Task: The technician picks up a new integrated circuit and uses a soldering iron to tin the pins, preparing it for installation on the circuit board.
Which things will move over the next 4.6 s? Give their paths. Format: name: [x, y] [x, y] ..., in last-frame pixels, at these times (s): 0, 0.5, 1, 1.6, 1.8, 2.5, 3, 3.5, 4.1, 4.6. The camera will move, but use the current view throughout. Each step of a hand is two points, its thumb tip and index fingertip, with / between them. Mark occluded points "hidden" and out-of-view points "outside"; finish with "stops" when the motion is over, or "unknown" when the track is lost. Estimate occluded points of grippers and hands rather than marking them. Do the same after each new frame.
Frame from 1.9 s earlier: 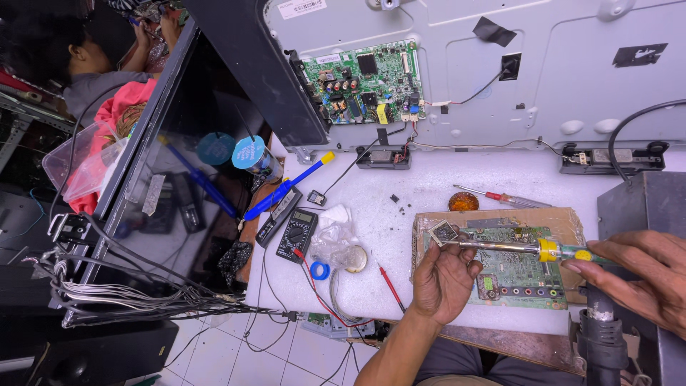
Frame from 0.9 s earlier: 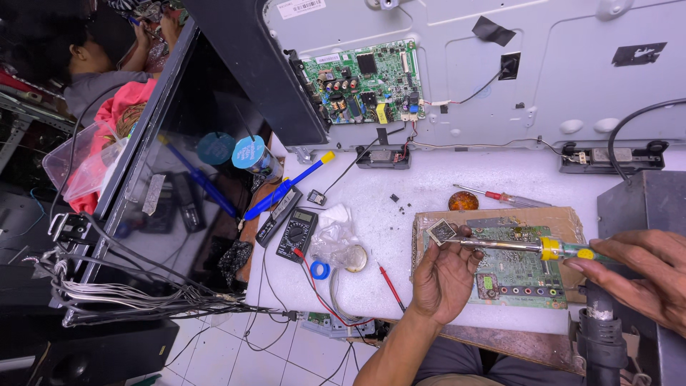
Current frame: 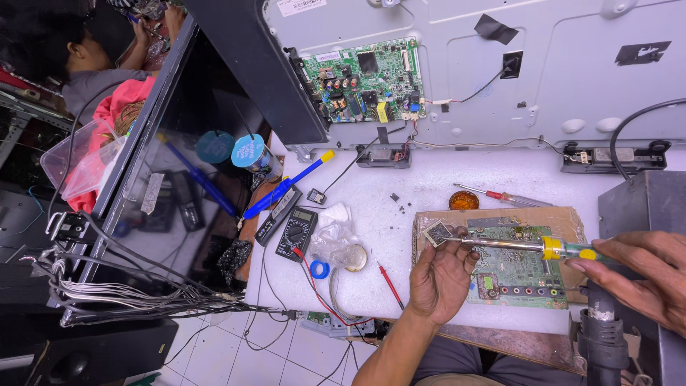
left hand: [433, 250]/[449, 238] [434, 250]/[450, 244] [434, 246]/[458, 244] [434, 249]/[449, 239] [434, 250]/[448, 244] [434, 250]/[450, 242] [436, 252]/[446, 248] [437, 253]/[446, 233] [422, 244]/[429, 220] [429, 246]/[435, 224]
right hand: [604, 286]/[572, 261] [599, 288]/[579, 257] [593, 261]/[574, 250] [606, 285]/[574, 255] [606, 283]/[576, 253] [608, 282]/[574, 257] [609, 281]/[573, 259] [595, 286]/[591, 247] [602, 286]/[575, 254] [608, 286]/[571, 257]

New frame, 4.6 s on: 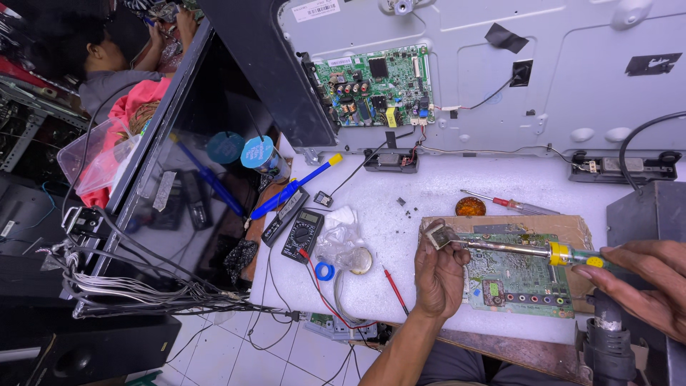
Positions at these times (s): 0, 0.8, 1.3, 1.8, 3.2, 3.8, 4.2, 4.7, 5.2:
square integrated circuit chip: [438, 236] [451, 243] [450, 243] [449, 242] [447, 246] stops
left hand: [433, 251]/[441, 229] [452, 260]/[444, 236] [452, 261]/[443, 236] [451, 260]/[442, 235] [442, 261]/[446, 236] [434, 258]/[452, 244] [433, 257]/[448, 247] [430, 246]/[451, 249] [431, 241]/[452, 242]
right hand: [614, 296]/[577, 265] [606, 295]/[580, 264] [605, 296]/[581, 265] [609, 291]/[581, 264] [606, 289]/[583, 265] [601, 290]/[581, 270] [611, 295]/[577, 271] [612, 294]/[574, 275] [613, 297]/[574, 280]

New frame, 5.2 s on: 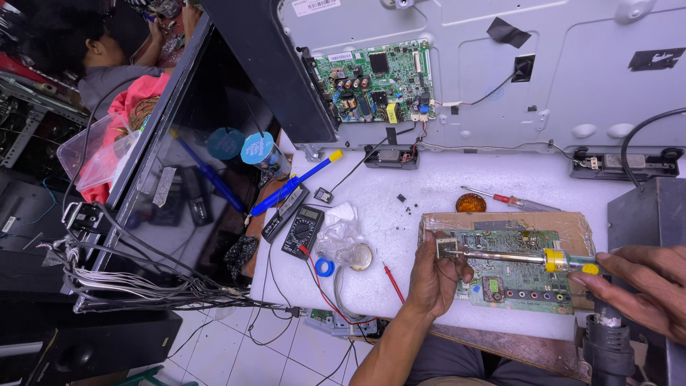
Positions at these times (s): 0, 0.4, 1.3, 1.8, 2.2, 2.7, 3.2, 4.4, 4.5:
left hand: [432, 239]/[453, 241] [432, 241]/[448, 242] [452, 269]/[447, 240] [449, 267]/[445, 242] [449, 267]/[445, 240] [451, 271]/[448, 244] [445, 268]/[450, 241] stops
right hand: [614, 296]/[576, 279] [615, 292]/[575, 277] [609, 291]/[580, 271] [606, 294]/[580, 268] [606, 295]/[581, 269] [600, 297]/[584, 263] [602, 293]/[582, 271] [595, 294]/[593, 261] [595, 295]/[597, 260]

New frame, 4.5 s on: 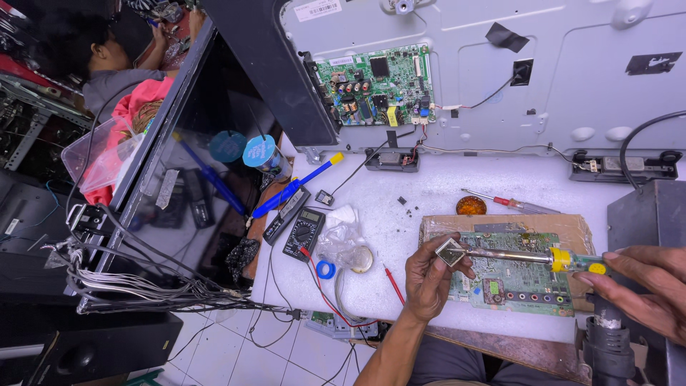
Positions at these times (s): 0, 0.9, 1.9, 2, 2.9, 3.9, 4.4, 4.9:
right hand: [594, 297]/[595, 262] [606, 295]/[580, 272] [601, 291]/[582, 271] [600, 293]/[585, 269] [611, 293]/[582, 271] [600, 293]/[586, 268] stops

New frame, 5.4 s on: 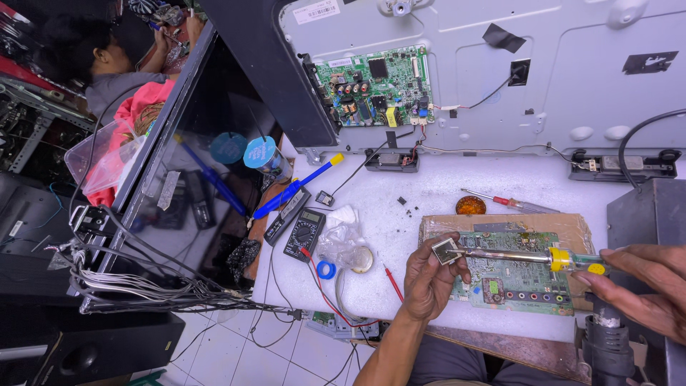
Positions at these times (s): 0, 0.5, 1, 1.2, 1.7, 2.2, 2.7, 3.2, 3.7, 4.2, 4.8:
left hand: [437, 264]/[452, 245] [436, 262]/[454, 245] [435, 259]/[453, 244] [437, 260]/[451, 247] [441, 260]/[448, 251] [441, 260]/[453, 247] [439, 259]/[449, 250] [440, 258]/[460, 241] [432, 249]/[455, 233] [424, 242]/[449, 237] [435, 247]/[442, 246]
right hand: [587, 293]/[592, 263] [604, 293]/[575, 275] [594, 289]/[580, 266] [611, 293]/[575, 271] [611, 296]/[576, 273] [619, 294]/[579, 273] [614, 295]/[577, 275] [617, 292]/[577, 273] [596, 289]/[583, 268] [609, 290]/[576, 273] [609, 292]/[574, 270]

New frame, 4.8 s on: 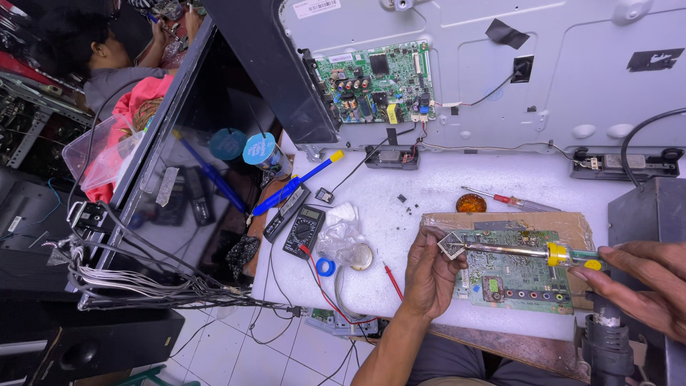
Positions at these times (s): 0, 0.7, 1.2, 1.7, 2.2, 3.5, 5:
left hand: [436, 245]/[443, 244] [446, 262]/[443, 245] [448, 263]/[446, 246] [446, 264]/[447, 246] [445, 263]/[446, 245] stops

